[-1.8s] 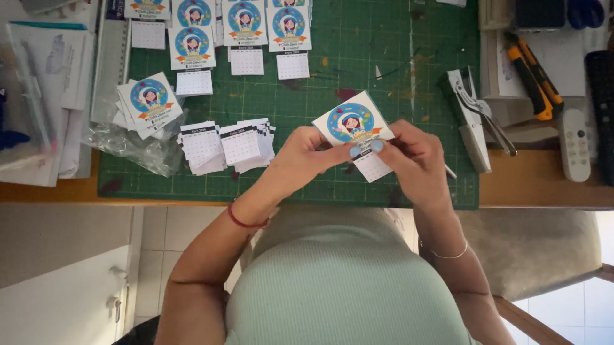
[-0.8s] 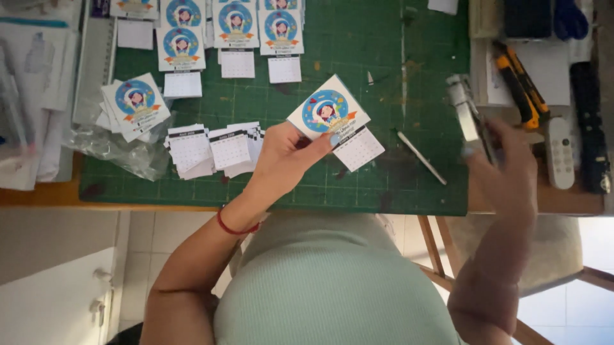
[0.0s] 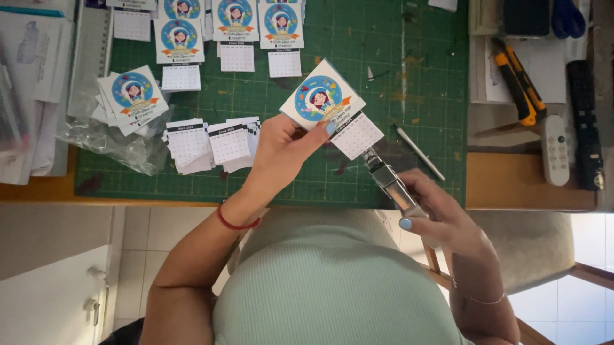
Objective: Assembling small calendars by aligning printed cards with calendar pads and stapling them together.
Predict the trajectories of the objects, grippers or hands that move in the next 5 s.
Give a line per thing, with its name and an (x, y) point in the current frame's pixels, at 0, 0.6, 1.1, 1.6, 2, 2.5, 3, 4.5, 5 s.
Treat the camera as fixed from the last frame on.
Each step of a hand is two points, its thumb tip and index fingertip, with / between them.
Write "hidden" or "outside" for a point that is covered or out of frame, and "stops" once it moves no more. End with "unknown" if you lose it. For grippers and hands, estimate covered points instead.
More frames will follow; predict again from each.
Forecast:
printed card with blue cartoon logo: (322, 100) (333, 107) (328, 105) (329, 106) (335, 109) (334, 108) (347, 100) hidden hidden
small white calendar pad: (356, 135) (364, 141) (359, 137) (357, 138) (362, 145) (361, 145) (368, 144) hidden hidden
metal plier stapler: (393, 185) (379, 173) (374, 165) (370, 158) (372, 163) (373, 162) (373, 161) (391, 159) (387, 159)
left hand: (327, 126)/(332, 135) (334, 135)/(336, 140) (328, 130)/(331, 137) (326, 122)/(327, 133) (336, 133)/(338, 136) (338, 133)/(338, 144) (401, 194)/(403, 161) unknown
right hand: (402, 224)/(389, 183) (386, 214)/(381, 169) (394, 197)/(381, 162) (391, 192)/(378, 161) (378, 193)/(379, 154) (382, 187)/(381, 159) (369, 173)/(369, 157) (384, 168)/(403, 148) (387, 167)/(403, 150)

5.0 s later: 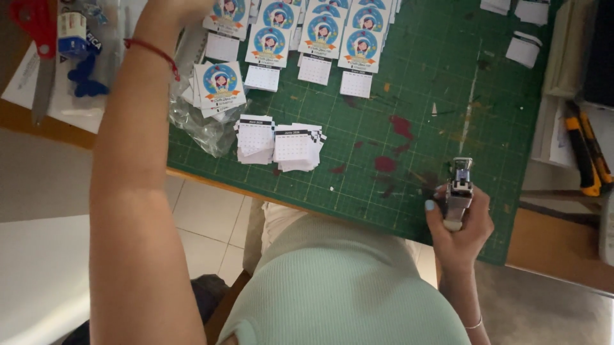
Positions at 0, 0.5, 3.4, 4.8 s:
metal plier stapler: (459, 194) (455, 194) (455, 206) (502, 168)
right hand: (434, 202)/(455, 189) (431, 201)/(456, 185) (430, 211)/(454, 196) (461, 214)/(472, 208)

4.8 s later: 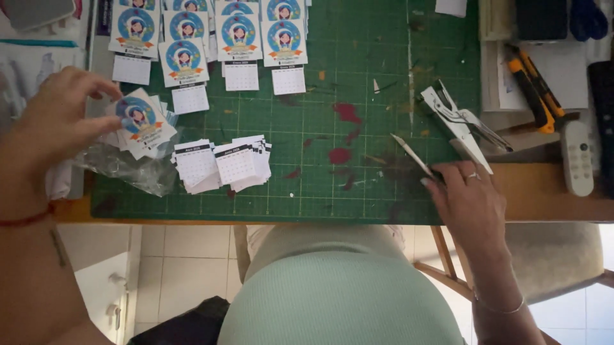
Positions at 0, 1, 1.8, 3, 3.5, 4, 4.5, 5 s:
silver craft knife: (414, 157) (441, 147) (483, 22) outside (445, 125) (418, 163) (437, 142) (458, 154)
printed card with blue cartoon logo: (140, 119) (316, 135) (319, 141) stops
small white calendar pad: hidden hidden hidden hidden (409, 128) (394, 151) (388, 137) (396, 158)
left hand: (124, 125)/(120, 100) (298, 120)/(322, 108) outside outside (404, 158)/(407, 137) (379, 172)/(387, 126) (367, 142)/(372, 135) (378, 153)/(380, 152)
right hand: (428, 182)/(438, 173) (461, 166)/(461, 159) (501, 47)/(490, 38) outside (431, 144)/(395, 150) (418, 164)/(413, 154) (445, 157)/(450, 153) (416, 168)/(426, 146)

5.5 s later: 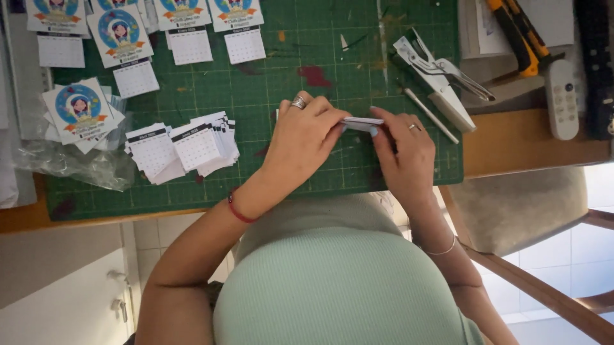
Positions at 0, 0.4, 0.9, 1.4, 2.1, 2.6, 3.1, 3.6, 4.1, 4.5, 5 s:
printed card with blue cartoon logo: (278, 116) (278, 116) (278, 116) (278, 116) (278, 116) (278, 116) (278, 116) (278, 116) (278, 116) (301, 134) (310, 133)
left hand: (344, 124)/(347, 121) (345, 123)/(348, 121) (346, 125)/(346, 122) (345, 126)/(345, 122) (345, 126)/(345, 123) (345, 125)/(341, 129) (344, 131)/(348, 144) (342, 127)/(345, 127) (341, 125)/(336, 129) (300, 158)/(285, 108) (304, 146)/(301, 118)
right hand: (377, 128)/(373, 108) (376, 127)/(370, 108) (378, 127)/(371, 119) (370, 129)/(357, 110) (372, 138)/(379, 113) (377, 134)/(376, 133) (375, 136)/(372, 142) (375, 129)/(373, 124) (372, 127)/(370, 124) (379, 131)/(380, 129) (377, 136)/(381, 135)

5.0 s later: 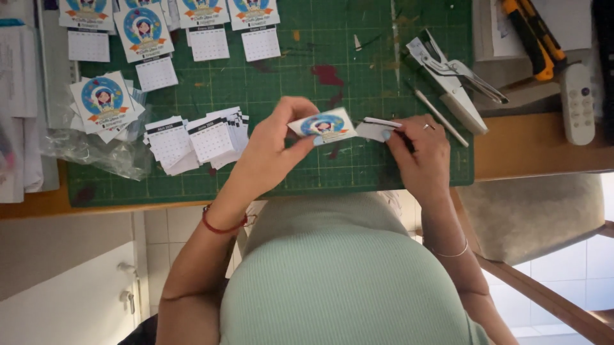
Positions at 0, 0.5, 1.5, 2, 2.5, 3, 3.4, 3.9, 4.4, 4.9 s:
printed card with blue cartoon logo: (322, 126) (353, 111) (351, 110) (340, 106) (338, 104) (336, 104) (338, 103) (338, 104) (344, 111) (327, 93)
small white calendar pad: (378, 128) (350, 143) (349, 150) (353, 148) (353, 149) (353, 149) (355, 148) (353, 147) (364, 156) (349, 138)
left hand: (315, 139)/(313, 111) (336, 124)/(336, 103) (333, 122)/(332, 104) (337, 128)/(337, 134) (339, 125)/(339, 129) (339, 126)/(338, 134) (339, 126)/(338, 131) (338, 126)/(339, 134) (342, 139)/(344, 142) (327, 122)/(328, 128)
right hand: (388, 133)/(392, 132) (366, 143)/(371, 148) (367, 133)/(358, 141) (360, 137)/(357, 133) (357, 142)/(351, 146) (359, 139)/(350, 143) (360, 139)/(351, 142) (357, 138)/(350, 142) (363, 132)/(364, 136) (430, 96)/(433, 72)

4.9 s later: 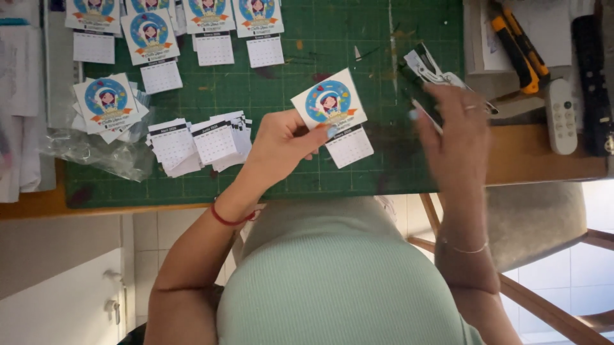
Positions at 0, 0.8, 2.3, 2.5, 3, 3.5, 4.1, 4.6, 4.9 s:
metal plier stapler: (436, 79) (427, 106) (344, 154) (352, 149) (350, 151) (354, 153) (352, 157) (351, 153) (349, 114)
printed card with blue cartoon logo: (329, 103) (302, 77) (309, 87) (308, 87) (313, 90) (318, 89) (320, 92) (336, 76) (357, 26)
small white calendar pad: (348, 146) (337, 117) (340, 126) (338, 129) (340, 133) (342, 136) (343, 138) (356, 130) (349, 98)
left hand: (327, 130)/(329, 136) (306, 107)/(310, 109) (313, 113)/(316, 122) (314, 112)/(318, 122) (316, 119)/(320, 129) (322, 124)/(324, 134) (322, 125)/(323, 140) (365, 169)/(345, 118) (384, 147)/(366, 116)
right hand: (425, 108)/(428, 86) (456, 140)/(441, 109) (375, 174)/(355, 147) (383, 173)/(368, 147) (366, 174)/(371, 138) (371, 173)/(373, 140) (370, 175)/(371, 141) (371, 173)/(373, 163) (365, 166)/(359, 135)

